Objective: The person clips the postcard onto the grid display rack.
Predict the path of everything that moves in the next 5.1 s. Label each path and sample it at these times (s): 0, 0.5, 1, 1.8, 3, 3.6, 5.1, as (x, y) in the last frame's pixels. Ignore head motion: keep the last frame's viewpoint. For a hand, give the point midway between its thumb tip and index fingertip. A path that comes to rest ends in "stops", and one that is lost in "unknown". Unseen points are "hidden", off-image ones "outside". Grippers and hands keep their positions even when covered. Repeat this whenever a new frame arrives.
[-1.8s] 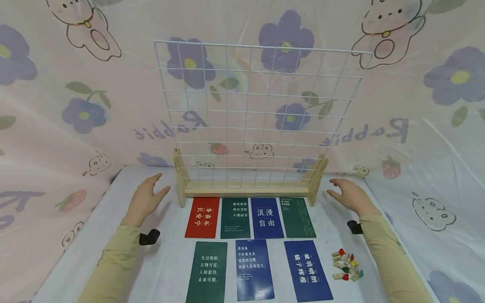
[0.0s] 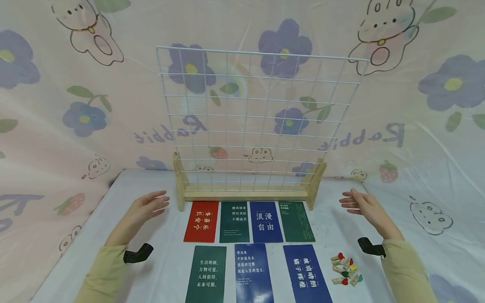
left hand: (166, 197) (173, 203) (182, 212) (187, 214) (193, 221) (193, 222) (189, 220)
right hand: (350, 193) (350, 201) (345, 210) (342, 214) stops

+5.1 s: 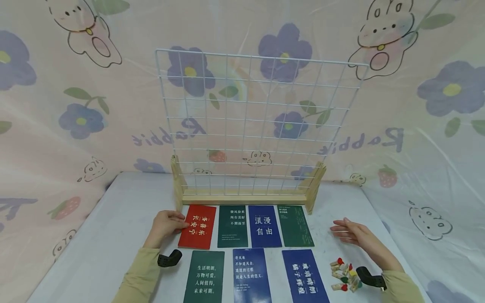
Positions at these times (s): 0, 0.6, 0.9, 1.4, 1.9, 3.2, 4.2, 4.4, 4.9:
red postcard: (198, 226) (197, 226) (197, 226) (195, 224) (194, 217) (197, 204) stops
wooden clip with red heart: (337, 262) (337, 262) (337, 262) (337, 262) (337, 262) (337, 262) (334, 254) (332, 247) (327, 238)
left hand: (187, 224) (186, 223) (185, 224) (184, 222) (182, 215) (183, 204) stops
right hand: (341, 221) (344, 231) (344, 234) (344, 238) (342, 243) (342, 258) (340, 253) (337, 247) (332, 236)

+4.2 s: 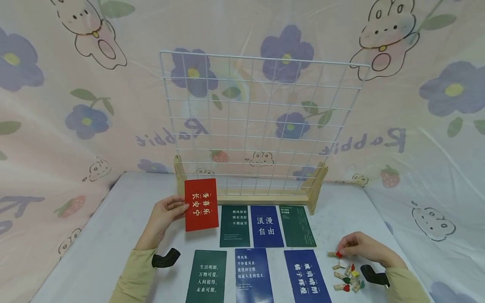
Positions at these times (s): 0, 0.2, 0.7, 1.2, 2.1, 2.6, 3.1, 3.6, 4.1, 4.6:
red postcard: (202, 205) (202, 204) (202, 203) (202, 201) (203, 191) (207, 184) (209, 175) (209, 160) (205, 146) (203, 132)
wooden clip with red heart: (336, 254) (334, 247) (329, 238) (322, 224) (301, 214) (288, 204) (280, 188) (266, 169) (252, 145) (242, 124)
left hand: (187, 203) (188, 202) (188, 200) (188, 199) (189, 191) (193, 184) (195, 174) (194, 159) (191, 145) (189, 132)
right hand: (342, 254) (339, 247) (334, 236) (325, 222) (306, 211) (294, 201) (283, 184) (270, 165) (256, 140) (246, 120)

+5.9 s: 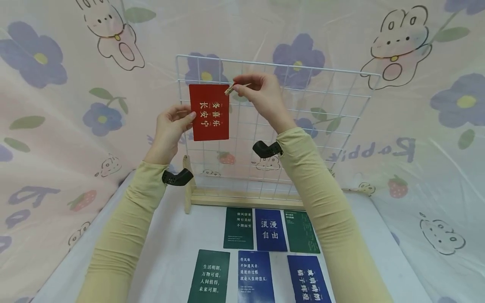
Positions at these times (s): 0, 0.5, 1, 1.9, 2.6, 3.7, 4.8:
wooden clip with red heart: (230, 89) (222, 80) (216, 78) (210, 77) stops
right hand: (236, 82) (227, 71) (222, 69) (212, 69) (210, 70) (208, 68) (236, 87)

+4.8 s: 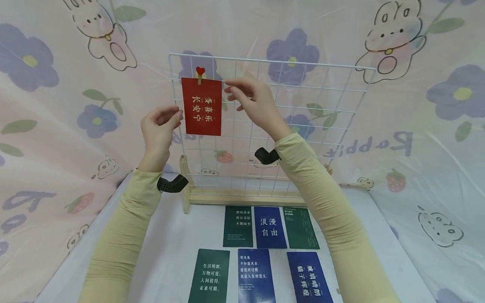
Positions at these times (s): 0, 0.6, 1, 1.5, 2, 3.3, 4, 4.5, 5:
left hand: (181, 110) (197, 139) (208, 162) (214, 187) (219, 203) (226, 208) (229, 210) stops
right hand: (229, 85) (264, 123) (280, 146) (298, 174) (314, 199) (343, 238) (344, 242) (343, 245) (342, 247)

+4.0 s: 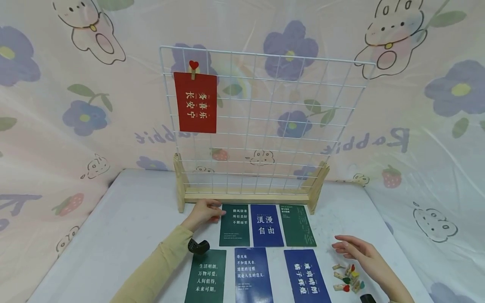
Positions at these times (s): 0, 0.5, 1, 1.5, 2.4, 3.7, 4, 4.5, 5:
right hand: (341, 241) (340, 243) (339, 246) (340, 246) (339, 246) (340, 244) (341, 243) (345, 245) (343, 254)

